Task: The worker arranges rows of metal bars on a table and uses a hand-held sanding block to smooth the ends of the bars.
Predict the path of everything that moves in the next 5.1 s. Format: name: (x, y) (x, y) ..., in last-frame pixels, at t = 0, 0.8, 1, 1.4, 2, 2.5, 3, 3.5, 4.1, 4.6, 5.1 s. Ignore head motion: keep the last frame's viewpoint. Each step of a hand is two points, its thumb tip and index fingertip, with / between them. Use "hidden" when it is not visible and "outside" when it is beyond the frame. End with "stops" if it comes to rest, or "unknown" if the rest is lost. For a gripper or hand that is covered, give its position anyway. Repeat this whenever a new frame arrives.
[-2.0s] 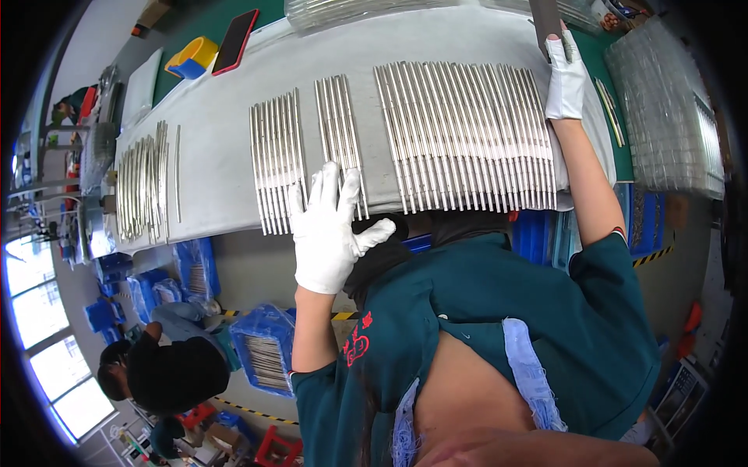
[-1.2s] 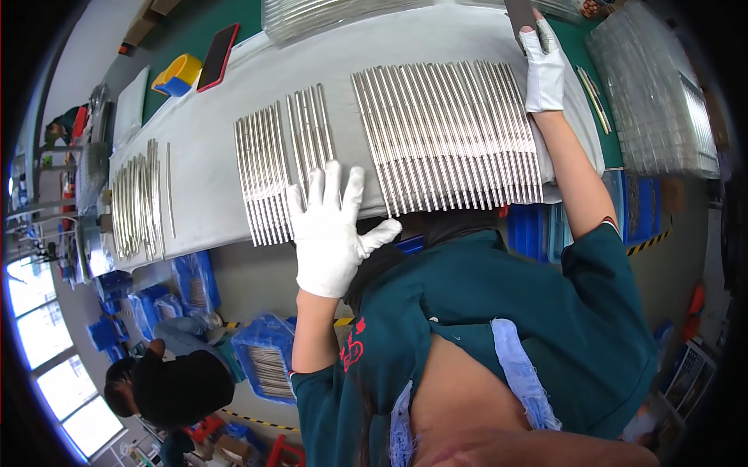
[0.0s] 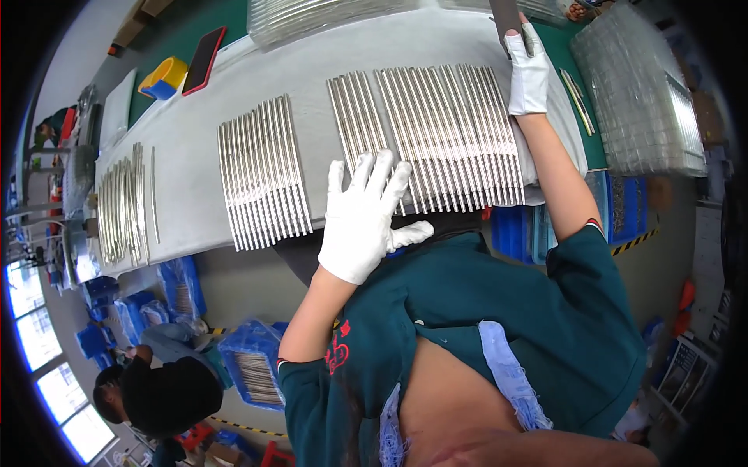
dark brown sanding block: (505, 16) (475, 3) (482, 4) (484, 4) (497, 15) (493, 19) (509, 26) (512, 27) (509, 14) (536, 17) (521, 24)
row of shiny metal bars: (392, 142) (400, 137) (414, 129) (373, 140) (392, 130) (361, 140) (363, 149) (360, 147) (400, 129) (363, 153) (365, 147)
left hand: (430, 232)/(400, 162) (401, 224)/(388, 158) (426, 224)/(423, 157) (389, 231)/(374, 168) (444, 238)/(431, 166) (424, 239)/(401, 169) (476, 230)/(484, 165) (443, 242)/(439, 171) (440, 239)/(438, 169) (505, 238)/(526, 172) (464, 244)/(474, 174)
right hand: (510, 31)/(517, 16) (471, 22)/(491, 9) (476, 23)/(494, 10) (484, 22)/(495, 14) (503, 30)/(507, 17) (492, 36)/(498, 26) (515, 29)/(517, 18) (523, 29)/(516, 15) (521, 25)/(513, 24) (546, 27)/(534, 22) (539, 28)/(525, 22)

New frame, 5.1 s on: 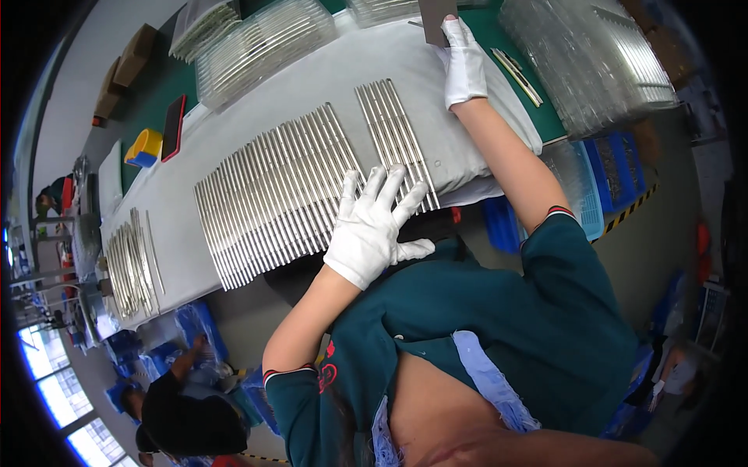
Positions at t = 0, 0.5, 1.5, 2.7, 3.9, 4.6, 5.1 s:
dark brown sanding block: (437, 19) (432, 23) (373, 70) (383, 123) (302, 93) hidden hidden
left hand: (429, 250)/(421, 180) (456, 241)/(458, 172) (402, 215)/(400, 173) (423, 220)/(408, 192) (445, 215)/(423, 189) (435, 247)/(422, 185) (436, 242)/(432, 186)
right hand: (451, 16)/(444, 15) (439, 24)/(441, 15) (384, 78)/(406, 46) (402, 131)/(375, 103) (328, 85)/(313, 63) outside outside/(390, 3)

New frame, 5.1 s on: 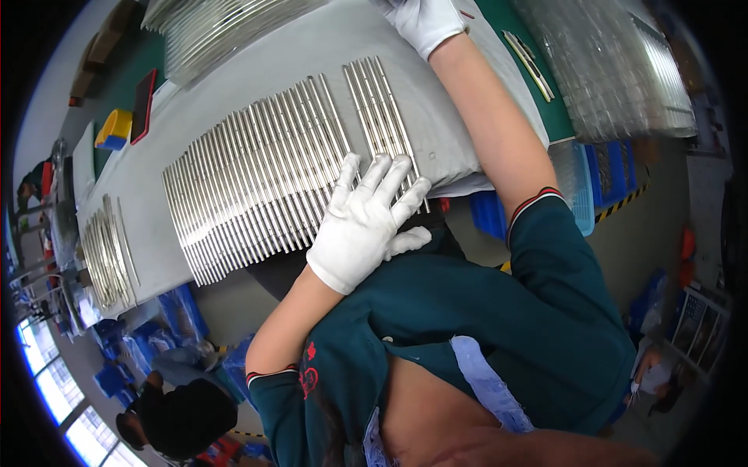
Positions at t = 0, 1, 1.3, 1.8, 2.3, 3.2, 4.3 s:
row of shiny metal bars: (292, 166) (284, 173) (288, 173) (287, 173) (281, 168) (282, 171) (274, 164)
left hand: (423, 239)/(424, 178) (399, 238)/(383, 172) (417, 236)/(408, 168) (397, 242)/(384, 179) (347, 250)/(310, 189) (348, 256)/(320, 200) (363, 247)/(334, 190)

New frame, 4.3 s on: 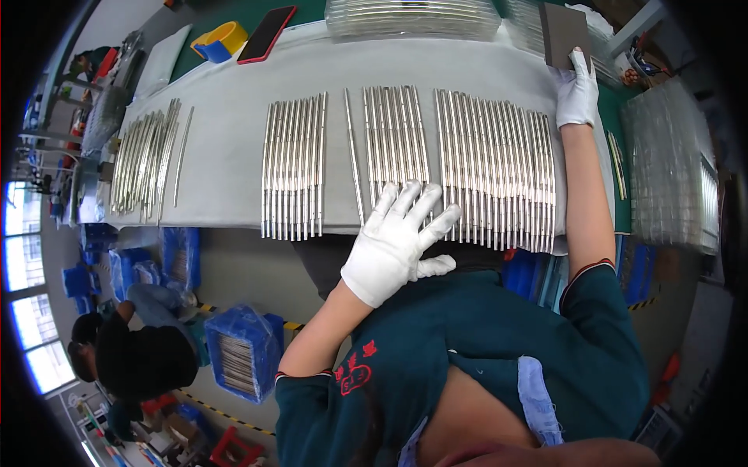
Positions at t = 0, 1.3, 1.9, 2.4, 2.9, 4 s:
dark brown sanding block: (565, 35) (566, 35) (533, 33) (571, 41) (564, 40) (570, 47)
row of shiny metal bars: (400, 154) (423, 163) stops
left hand: (448, 265)/(448, 204) (331, 208)/(281, 157) (350, 173)/(311, 144) (360, 194)/(327, 145) (388, 195)/(351, 140) (415, 209)/(391, 145)
right hand: (573, 48)/(575, 40) (574, 49)/(576, 43) (541, 45)/(554, 34) (575, 54)/(581, 51) (570, 51)/(576, 48) (579, 56)/(579, 51)

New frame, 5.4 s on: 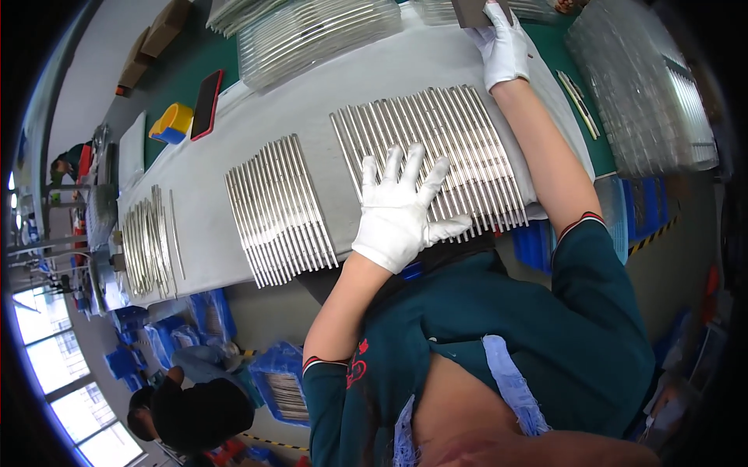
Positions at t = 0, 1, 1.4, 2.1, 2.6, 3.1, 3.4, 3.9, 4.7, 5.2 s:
dark brown sanding block: (477, 12) hidden hidden hidden (447, 39) (447, 18) (438, 14) (437, 14) (453, 18) (454, 20)
row of shiny metal bars: (380, 169) (369, 190) (361, 184) (349, 190) (349, 192) (341, 194) (343, 192) (342, 195) (366, 187) (363, 185)
left hand: (464, 229)/(440, 158) (465, 253)/(459, 187) (419, 268)/(406, 228) (463, 251)/(482, 214) (400, 267)/(393, 233) (344, 271)/(323, 243) (314, 278)/(284, 256) (343, 272)/(309, 245) (502, 246)/(497, 177) (472, 251)/(467, 183)
right hand: (491, 3)/outside (459, 5)/outside (451, 13)/outside (458, 11)/outside (449, 16)/(452, 2) (461, 17)/(471, 4) (453, 15)/(468, 4) (449, 17)/(464, 5) (465, 10)/(461, 8) (464, 12)/(460, 10)

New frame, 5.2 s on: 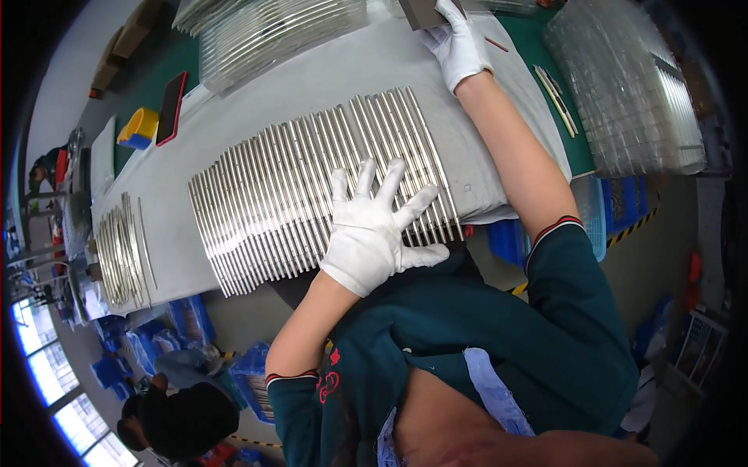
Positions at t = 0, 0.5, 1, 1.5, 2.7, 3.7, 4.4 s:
dark brown sanding block: (425, 13) (418, 12) (414, 14) (419, 14) hidden (484, 69) (484, 69)
row of shiny metal bars: (325, 189) (355, 174) (346, 182) (348, 179) (347, 172) (348, 181) (338, 195)
left hand: (440, 255)/(434, 184) (463, 261)/(459, 181) (322, 206)/(288, 169) (258, 207)/(215, 184) (253, 204)/(228, 181) (246, 212)/(241, 189) (253, 209)/(243, 186)
right hand: (437, 4)/(433, 3) (428, 6)/(424, 6) (424, 7)/(423, 7) (430, 7)/(423, 6) (442, 94)/(434, 47) (322, 163)/(289, 119) (297, 190)/(259, 155)

